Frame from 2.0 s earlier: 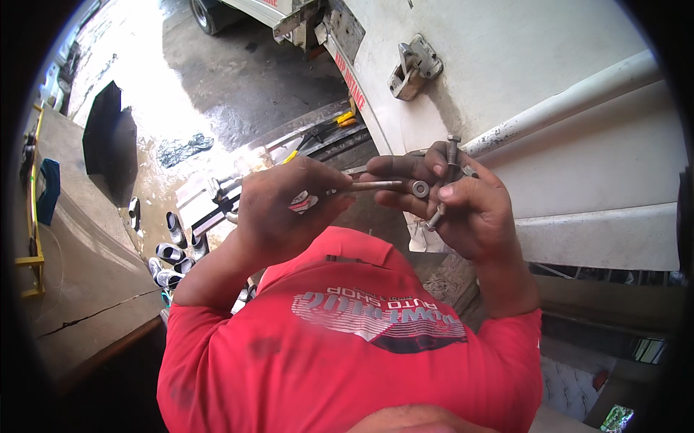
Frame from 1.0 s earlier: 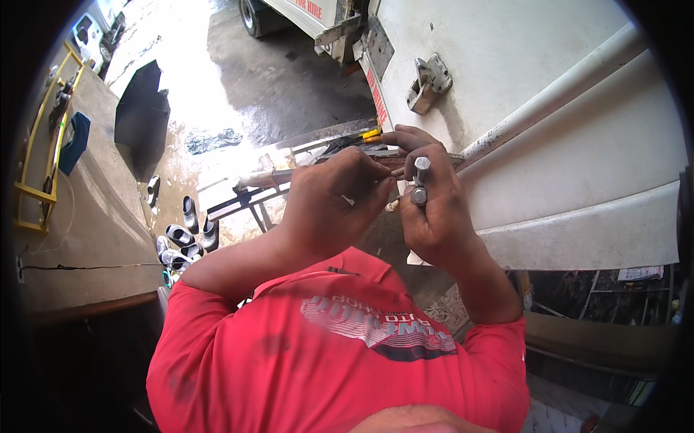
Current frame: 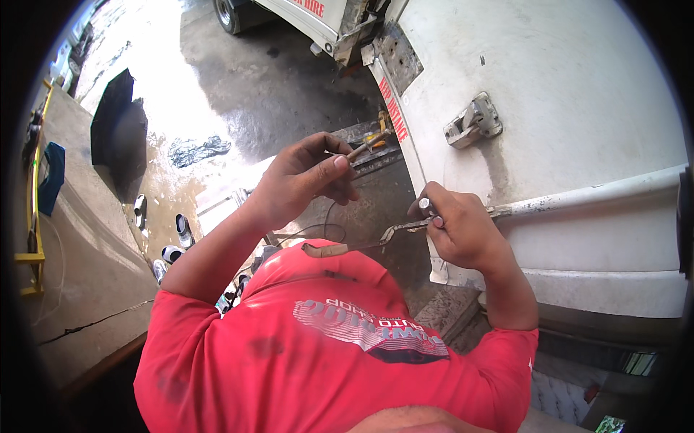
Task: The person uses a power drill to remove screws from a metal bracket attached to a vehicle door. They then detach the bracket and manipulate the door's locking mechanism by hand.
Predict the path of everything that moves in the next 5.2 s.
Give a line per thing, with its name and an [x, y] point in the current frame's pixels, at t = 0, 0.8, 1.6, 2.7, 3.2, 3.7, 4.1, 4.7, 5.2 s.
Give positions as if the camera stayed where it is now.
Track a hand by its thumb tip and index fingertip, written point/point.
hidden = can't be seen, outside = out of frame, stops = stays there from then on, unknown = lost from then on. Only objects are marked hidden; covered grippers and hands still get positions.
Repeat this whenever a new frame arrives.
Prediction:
long steel bolt: [359, 150] [332, 165] [338, 41] [374, 49] [377, 51] [374, 51] [382, 57] [366, 59] [355, 61]
bunch of hex bolts: [430, 212] [439, 266] [478, 265] hidden hidden hidden hidden hidden hidden
white truck door: [548, 119] [548, 177] [513, 122] [510, 142] [510, 151] [510, 158] [528, 143] [521, 106] [518, 87]
metal hinge bracket: [356, 38] [356, 38] [356, 38] [386, 47] [389, 48] [382, 49] [379, 48] [367, 53] [354, 57]
door lock lever handle: [396, 232] [432, 305] [466, 248] [511, 156] stops
left hand: [343, 155]/[351, 157] [317, 185]/[328, 175] [331, 49]/[336, 48] [367, 54]/[371, 55] [368, 55]/[372, 55] [366, 56]/[369, 57] [372, 59]/[375, 60] [359, 64]/[362, 63] [352, 67]/[356, 65]
right hand: [435, 219]/[430, 204] [444, 266]/[446, 256] [472, 274]/[469, 268] [638, 380]/[642, 358] unknown

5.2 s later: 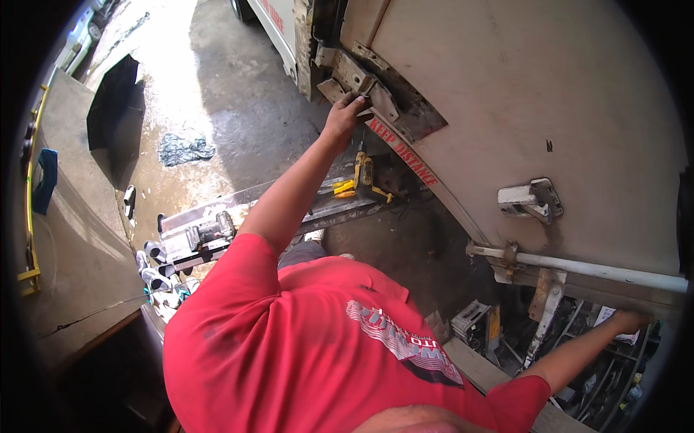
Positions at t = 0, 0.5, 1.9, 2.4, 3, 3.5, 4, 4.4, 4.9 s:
long steel bolt: [368, 90] [359, 96] [309, 113] [317, 103] [328, 98] [324, 101] [329, 93] [334, 89] [336, 87]
white truck door: [542, 135] [554, 131] [531, 114] [531, 116] [531, 108] [527, 107] [528, 116] [527, 110] [520, 107]
metal hinge bracket: [367, 87] [355, 93] [329, 101] stops
left hand: [362, 99]/[368, 94] [349, 107]/[357, 101] [300, 128]/[302, 127] [310, 107]/[317, 105] [328, 106]/[328, 107] [323, 105]/[321, 99] [329, 94]/[320, 88] [334, 90]/[329, 86] [334, 90]/[331, 87]
right hand: [651, 314]/[647, 308] [655, 292]/[654, 299] unknown

